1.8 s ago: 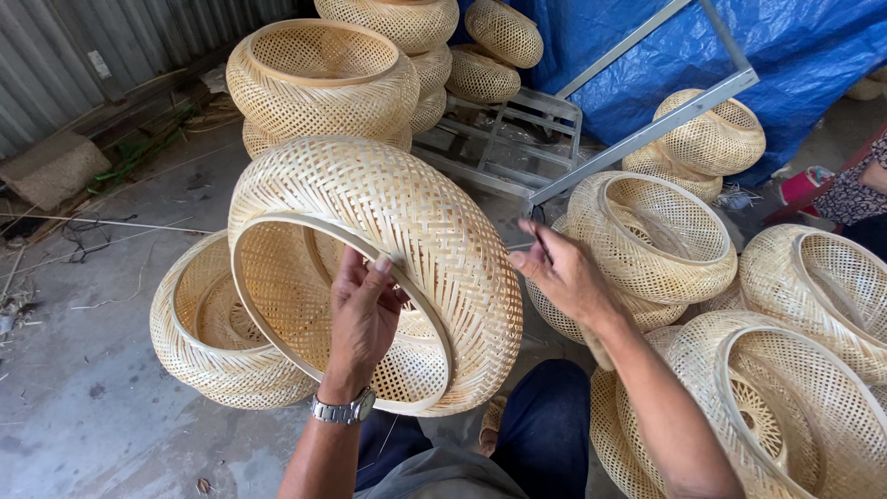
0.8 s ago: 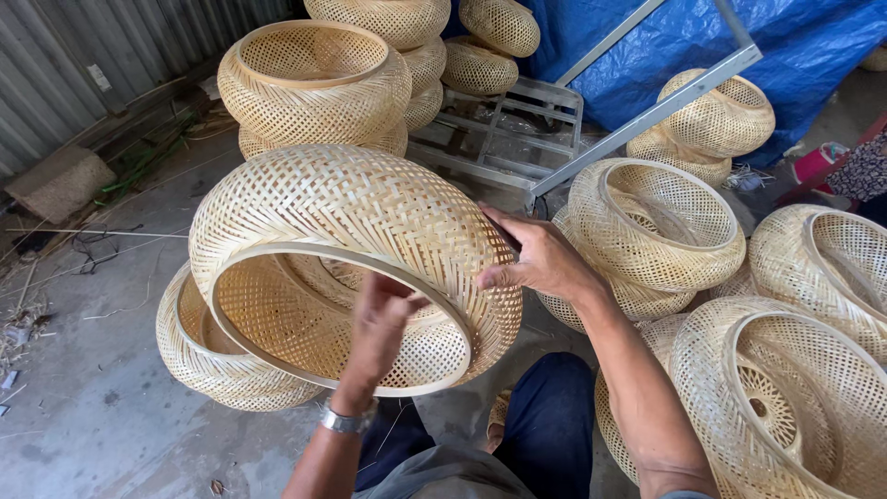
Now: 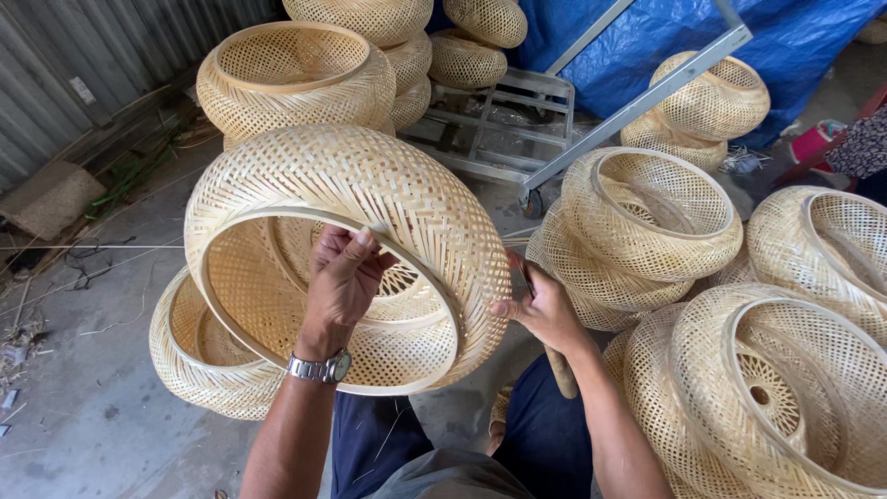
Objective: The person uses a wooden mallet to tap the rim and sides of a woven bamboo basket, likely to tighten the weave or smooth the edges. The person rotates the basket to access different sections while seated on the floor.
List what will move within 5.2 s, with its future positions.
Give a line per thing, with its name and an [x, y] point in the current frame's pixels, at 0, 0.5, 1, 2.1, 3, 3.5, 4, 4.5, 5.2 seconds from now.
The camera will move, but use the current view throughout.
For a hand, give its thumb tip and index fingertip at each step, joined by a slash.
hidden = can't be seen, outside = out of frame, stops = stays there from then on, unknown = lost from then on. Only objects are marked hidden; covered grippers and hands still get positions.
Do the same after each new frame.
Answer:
round woven bamboo basket: [346, 261] [325, 271] [311, 274] [296, 277] [292, 279] stops
wooden-handled knife tool: [546, 330] [526, 425] [527, 382] [521, 347] [484, 298] [476, 328] [458, 309] [455, 295] [487, 298]
left hand: [364, 231]/[366, 226] [335, 259]/[331, 239] [335, 268]/[328, 248] [309, 271]/[303, 254] [300, 273]/[295, 255] [315, 272]/[309, 260] [328, 274]/[321, 252] [339, 274]/[334, 255] [326, 279]/[310, 252]
right hand: [498, 303]/[506, 253] [538, 353]/[516, 348] [500, 337]/[503, 311] [505, 291]/[510, 249] [434, 269]/[439, 263] [426, 308]/[420, 286] [418, 287]/[427, 284] [426, 282]/[434, 275] [451, 286]/[443, 237]

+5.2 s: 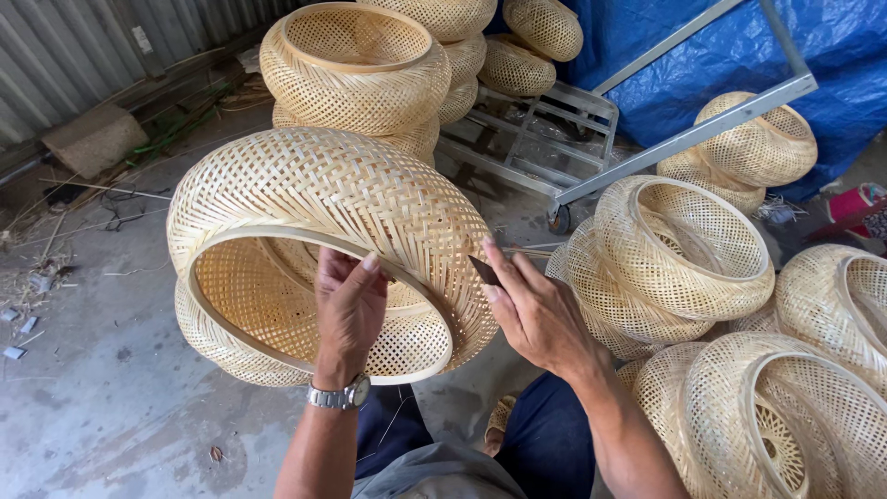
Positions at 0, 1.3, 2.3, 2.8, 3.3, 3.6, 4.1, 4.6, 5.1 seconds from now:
round woven bamboo basket: [334, 256] [332, 252] [336, 254] [344, 258] [351, 265] stops
wooden-handled knife tool: [527, 305] [565, 294] [537, 281] [584, 272] [567, 285] [566, 285] [582, 279] [538, 282] [564, 277]
left hand: [370, 261]/[357, 231] [427, 280]/[384, 230] [426, 282]/[388, 233] [420, 279]/[396, 240] stops
right hand: [491, 287]/[491, 237] [468, 281]/[434, 236] [462, 274]/[430, 240] [492, 234]/[483, 182] [467, 289]/[437, 225] [462, 290]/[434, 226] [466, 287]/[435, 250] [465, 268]/[434, 224] [464, 292]/[430, 234]

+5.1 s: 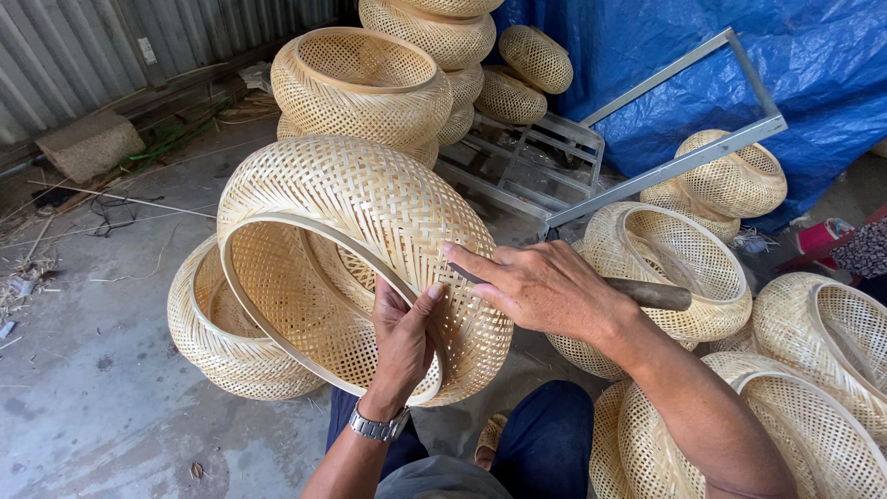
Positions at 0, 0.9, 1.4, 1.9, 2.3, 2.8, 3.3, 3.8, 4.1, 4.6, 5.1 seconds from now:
round woven bamboo basket: [364, 270] [366, 271] [366, 271] [371, 272] [371, 275] [377, 277] [371, 276] [370, 277] [375, 279] [391, 285] [365, 258]
wooden-handled knife tool: [572, 284] [566, 271] [580, 290] [597, 271] [572, 302] [571, 285] [545, 300] [567, 298] [559, 272] [547, 283] [548, 339]
left hand: [434, 287]/[412, 252] [427, 290]/[410, 255] [430, 289]/[414, 260] [423, 290]/[415, 262] [428, 294]/[414, 265] [428, 296]/[415, 267] [418, 294]/[404, 264] [421, 297]/[407, 267] [418, 297]/[413, 272] [323, 217]/[338, 210] [351, 226]/[343, 200]
right hand: [476, 297]/[447, 241] [496, 251]/[478, 210] [477, 300]/[445, 255] [499, 249]/[485, 212] [487, 312]/[456, 253] [484, 287]/[447, 268] [489, 294]/[480, 228] [498, 269]/[484, 235] [507, 245]/[513, 212] [491, 289]/[483, 227] [501, 315]/[500, 263]

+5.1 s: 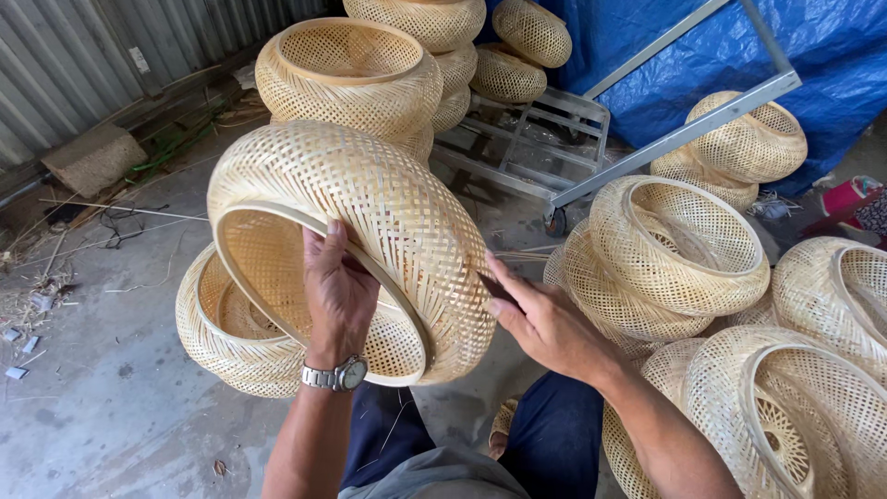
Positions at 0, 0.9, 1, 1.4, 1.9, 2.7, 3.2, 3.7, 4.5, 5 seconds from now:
round woven bamboo basket: [352, 254] [339, 255] [340, 255] [334, 258] [338, 258] [371, 261] [387, 260] [370, 267] [366, 273] [363, 274]
wooden-handled knife tool: [541, 326] [530, 333] [529, 332] [573, 308] [530, 290] [546, 270] [562, 322] [576, 284] [554, 257] [555, 263]
left hand: [335, 222]/[327, 197] [350, 243]/[334, 213] [351, 245]/[335, 215] [361, 254]/[331, 216] [379, 263]/[355, 224] [327, 255]/[333, 212] [371, 224]/[372, 209] [337, 248]/[343, 235] [328, 255]/[335, 239] [331, 256]/[338, 242]
right hand: [492, 304]/[489, 251] [479, 307]/[472, 261] [483, 302]/[475, 262] [547, 241]/[549, 209] [491, 271]/[494, 218] [477, 284]/[506, 198] [505, 302]/[531, 244] [531, 259]/[511, 236] [504, 239]/[487, 218] [511, 250]/[493, 218]

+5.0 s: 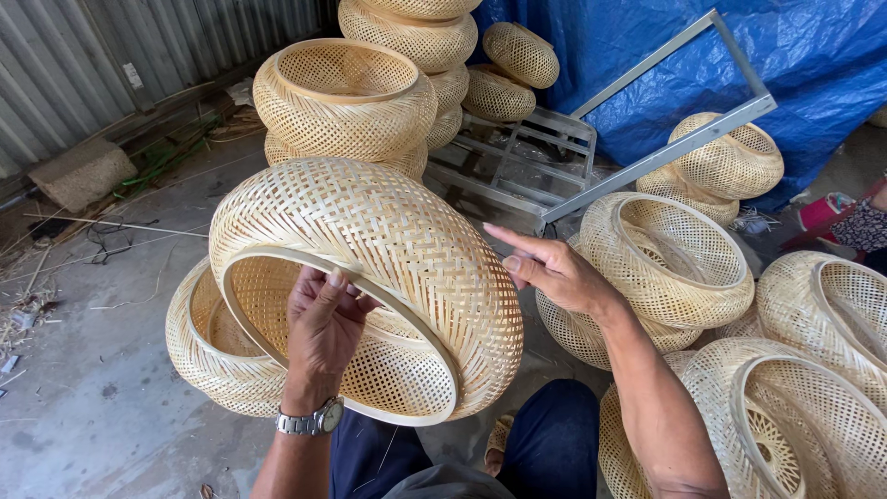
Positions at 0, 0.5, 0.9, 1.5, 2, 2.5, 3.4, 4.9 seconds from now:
round woven bamboo basket: [366, 290] [366, 287] [361, 291] [365, 294] [364, 295] [366, 295] [354, 298] [353, 305]
wooden-handled knife tool: [554, 277] [567, 285] [564, 280] [547, 265] [551, 269] [553, 276] [544, 260] [505, 266]
left hand: [335, 272]/[341, 259] [355, 271]/[358, 260] [331, 273]/[337, 260] [334, 280]/[342, 267] [330, 283]/[338, 270] [340, 287]/[350, 273] [282, 272]/[289, 243] [262, 271]/[272, 240]
right hand: [511, 265]/[493, 233] [503, 257]/[491, 231] [520, 254]/[508, 226] [491, 253]/[472, 226] [495, 242]/[484, 218] [496, 254]/[482, 224] [470, 258]/[452, 208] [458, 259]/[437, 216]

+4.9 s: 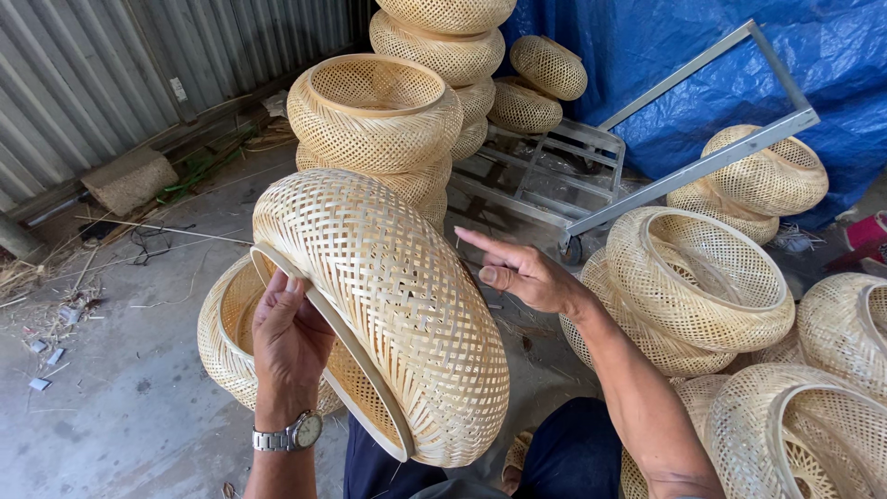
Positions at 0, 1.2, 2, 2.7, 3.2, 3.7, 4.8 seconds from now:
wooden-handled knife tool: [534, 281] [552, 297] [560, 296] [536, 296] [537, 314] [546, 313] [575, 294]
right hand: [485, 273]/[465, 229] [512, 286]/[485, 250] [518, 260]/[506, 237] [491, 267]/[478, 248] [496, 291]/[476, 271] [502, 299]/[479, 270] [532, 262]/[531, 226]

